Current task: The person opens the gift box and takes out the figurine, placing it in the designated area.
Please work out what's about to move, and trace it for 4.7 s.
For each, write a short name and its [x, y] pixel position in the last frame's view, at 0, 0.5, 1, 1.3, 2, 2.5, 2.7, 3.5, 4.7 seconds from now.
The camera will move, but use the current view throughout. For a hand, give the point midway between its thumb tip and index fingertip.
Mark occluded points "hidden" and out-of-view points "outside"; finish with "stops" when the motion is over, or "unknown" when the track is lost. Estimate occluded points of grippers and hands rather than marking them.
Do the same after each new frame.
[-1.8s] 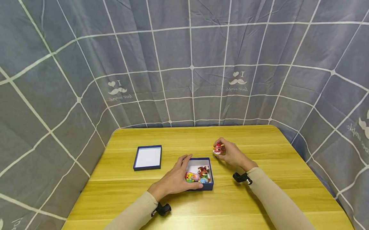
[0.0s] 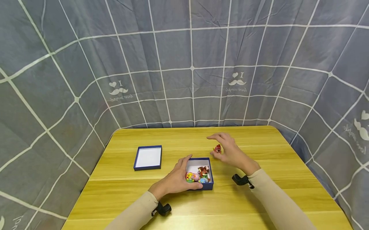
right hand: [207, 146] [197, 160] [191, 172] [190, 176] [190, 176] [193, 175] [195, 172] [202, 170] [202, 164]

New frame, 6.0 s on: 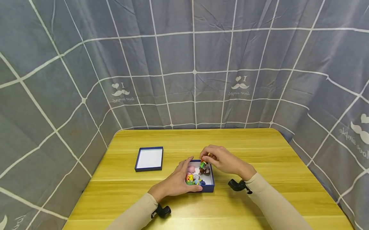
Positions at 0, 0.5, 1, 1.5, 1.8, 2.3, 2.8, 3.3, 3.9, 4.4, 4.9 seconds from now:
red-brown and green figurine: [204, 163] [205, 161] [208, 160] [212, 156] [214, 154] [216, 153] [220, 152] [222, 149] [227, 148] [230, 148] [233, 149]
right hand: [199, 159] [201, 158] [204, 162] [209, 157] [211, 155] [213, 154] [217, 152] [220, 150] [225, 149] [228, 148] [230, 148]

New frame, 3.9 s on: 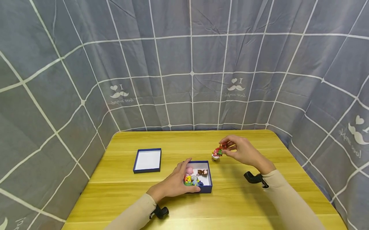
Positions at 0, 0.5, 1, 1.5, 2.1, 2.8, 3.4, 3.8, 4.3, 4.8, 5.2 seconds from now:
red-brown and green figurine: [223, 148] [226, 148] [228, 149] [229, 149] [231, 151] [230, 152] stops
right hand: [220, 149] [223, 148] [225, 148] [226, 150] [227, 151] stops

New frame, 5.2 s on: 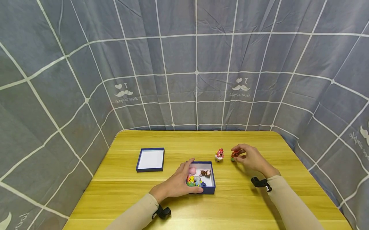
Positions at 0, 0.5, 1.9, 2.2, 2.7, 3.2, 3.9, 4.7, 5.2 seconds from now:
right hand: [231, 155] [232, 153] [223, 152] [218, 155] [211, 162] [205, 168] [195, 177] [194, 181] [194, 182]

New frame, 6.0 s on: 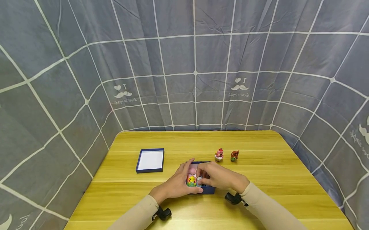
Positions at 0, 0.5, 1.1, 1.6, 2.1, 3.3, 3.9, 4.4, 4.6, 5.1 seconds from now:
light blue and white figurine: [199, 181] [199, 179] [199, 175] [200, 171] [202, 169] [208, 164] [212, 164] [216, 163] [218, 164] [222, 162]
right hand: [196, 181] [195, 179] [197, 174] [199, 169] [198, 169] [203, 166] [206, 167] [211, 166] [212, 166] [218, 165]

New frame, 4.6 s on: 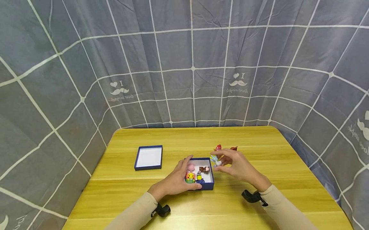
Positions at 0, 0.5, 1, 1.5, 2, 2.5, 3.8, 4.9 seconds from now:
light blue and white figurine: [216, 160] [220, 158] [225, 159] [229, 157] [235, 154] [242, 152] [245, 154] [244, 154]
right hand: [211, 163] [216, 162] [221, 160] [225, 159] [231, 155] [238, 153] [242, 155] [242, 154]

